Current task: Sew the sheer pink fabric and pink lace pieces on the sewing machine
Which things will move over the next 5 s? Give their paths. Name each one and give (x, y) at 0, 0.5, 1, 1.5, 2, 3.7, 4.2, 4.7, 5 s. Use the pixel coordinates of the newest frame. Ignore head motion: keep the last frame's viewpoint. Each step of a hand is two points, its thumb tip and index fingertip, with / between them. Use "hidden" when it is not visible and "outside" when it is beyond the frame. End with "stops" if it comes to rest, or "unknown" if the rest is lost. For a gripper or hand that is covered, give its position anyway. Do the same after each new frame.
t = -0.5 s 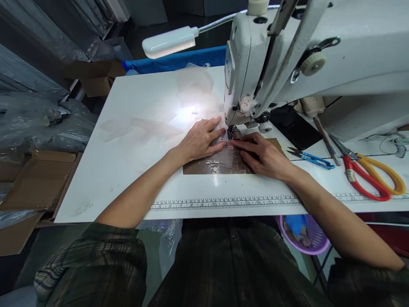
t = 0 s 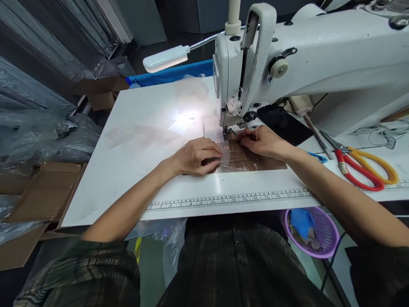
sheer pink fabric piece: (214, 152) (216, 153) (216, 151) (214, 153) (214, 146) (206, 130) (205, 126) (200, 120) (197, 118)
left hand: (220, 163)/(223, 162) (222, 165)/(222, 164) (221, 161)/(221, 163) (220, 165)/(223, 166) (220, 167)/(222, 163) (220, 158)/(224, 143) (220, 155)/(223, 140) (221, 153)/(221, 135) (214, 135)/(214, 129)
right hand: (241, 142)/(235, 144) (238, 151)/(225, 146) (238, 147)/(227, 144) (237, 154)/(224, 152) (235, 153)/(224, 148) (238, 150)/(227, 144) (239, 136)/(236, 141) (241, 142)/(235, 140) (240, 144)/(236, 140)

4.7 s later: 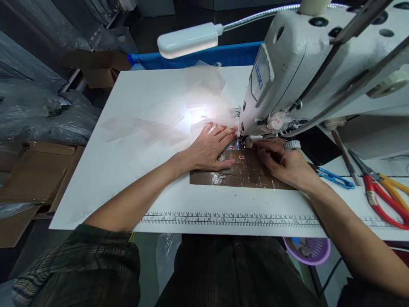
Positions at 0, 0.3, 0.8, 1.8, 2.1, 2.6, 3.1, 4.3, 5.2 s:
sheer pink fabric piece: (216, 122) (213, 119) (197, 89) (196, 90) (196, 90) (196, 90) (196, 90) hidden hidden
sheer pink fabric piece: (152, 130) (152, 130) (152, 130) (160, 134) (160, 131) (205, 162) (231, 169) (226, 168) (223, 170)
pink lace mesh piece: hidden hidden hidden hidden hidden (164, 126) (164, 126) (176, 121) (174, 130)
left hand: (235, 163)/(237, 141) (230, 142)/(229, 133) (210, 89)/(204, 88) (137, 123)/(138, 115) (121, 130)/(128, 123) (129, 134)/(131, 127) (196, 178)/(194, 176) (200, 139)/(198, 134) (193, 129)/(192, 133)
right hand: (260, 154)/(252, 148) (259, 155)/(252, 149) (259, 154)/(253, 148) (258, 156)/(250, 150) (215, 185)/(206, 175) (224, 203)/(235, 206) (270, 200)/(266, 198) (250, 176)/(242, 171) (251, 166)/(238, 162)

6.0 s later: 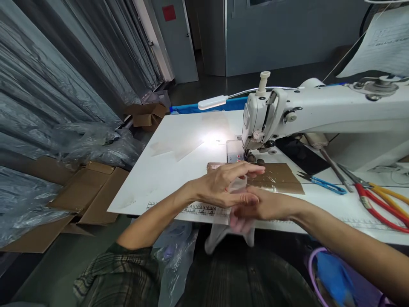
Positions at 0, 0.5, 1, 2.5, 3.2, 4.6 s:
sheer pink fabric piece: (225, 173) (225, 173) (225, 173) (241, 176) (231, 178) (230, 178)
pink lace mesh piece: (231, 217) (244, 193) (240, 184) (247, 184) (240, 191) (226, 190)
left hand: (261, 213)/(271, 187) (234, 169)/(229, 172) (228, 160)/(227, 164) (225, 165)/(220, 163) (222, 160)/(226, 160) (221, 168)/(217, 156)
right hand: (234, 223)/(233, 222) (256, 181)/(252, 180) (252, 160)/(257, 166) (259, 167)/(265, 169) (225, 165)/(227, 164) (252, 176)/(242, 173)

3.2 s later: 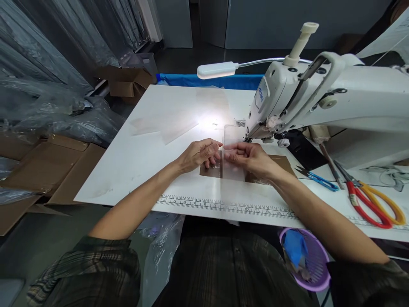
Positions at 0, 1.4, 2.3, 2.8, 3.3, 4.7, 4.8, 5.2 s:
sheer pink fabric piece: (230, 171) (223, 169) (221, 168) (221, 168) (223, 168) (226, 167) (226, 167) (225, 163)
pink lace mesh piece: (234, 181) (224, 177) (222, 176) (223, 175) (226, 173) (228, 171) (229, 171) (228, 166)
left hand: (222, 149)/(223, 148) (217, 156)/(212, 142) (217, 157)/(213, 142) (223, 152)/(220, 144) (240, 155)/(241, 150) (239, 165)/(239, 160) (239, 166)/(240, 159) (238, 162)/(241, 153)
right hand: (224, 155)/(225, 153) (250, 167)/(239, 163) (253, 166)/(241, 161) (249, 175)/(237, 171) (253, 169)/(241, 164) (253, 168)/(242, 160) stops

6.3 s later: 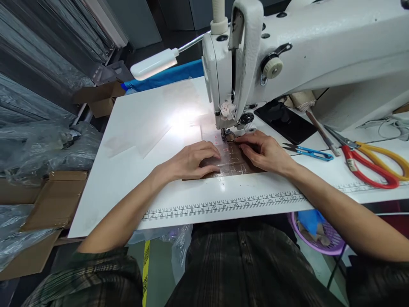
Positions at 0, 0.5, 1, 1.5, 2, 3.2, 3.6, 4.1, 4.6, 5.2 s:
left hand: (219, 168)/(220, 163) (217, 163)/(217, 165) (217, 165)/(216, 166) (221, 167)/(221, 165) (219, 165)/(223, 168) (209, 141)/(209, 142) (222, 167)/(224, 165) (223, 170)/(226, 168) (221, 171)/(222, 171) (221, 173)/(224, 174)
right hand: (242, 148)/(233, 144) (229, 176)/(224, 164) (227, 174)/(224, 167) (227, 164)/(225, 167) (238, 151)/(228, 146) (236, 166)/(222, 161) (242, 147)/(231, 148) (238, 152)/(224, 150) (237, 152)/(223, 149) (237, 155)/(223, 154)

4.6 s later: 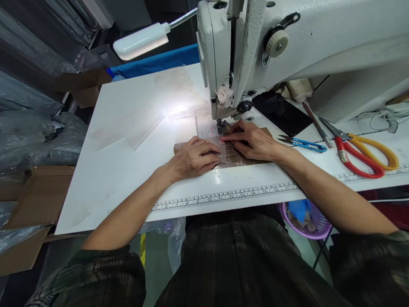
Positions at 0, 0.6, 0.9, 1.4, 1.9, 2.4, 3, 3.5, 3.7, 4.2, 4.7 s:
sheer pink fabric piece: (206, 143) (206, 144) (204, 142) (204, 139) (200, 135) (198, 128) (197, 122) (196, 118) (196, 117) (192, 113) (179, 91)
left hand: (217, 163)/(218, 163) (217, 165)/(220, 166) (215, 166)/(221, 166) (215, 166)/(218, 159) (214, 162)/(219, 150) (213, 158)/(220, 141) (213, 153)/(219, 136) (214, 151)/(218, 133) (215, 152)/(218, 131) (214, 142)/(214, 120) (191, 84)/(188, 92)

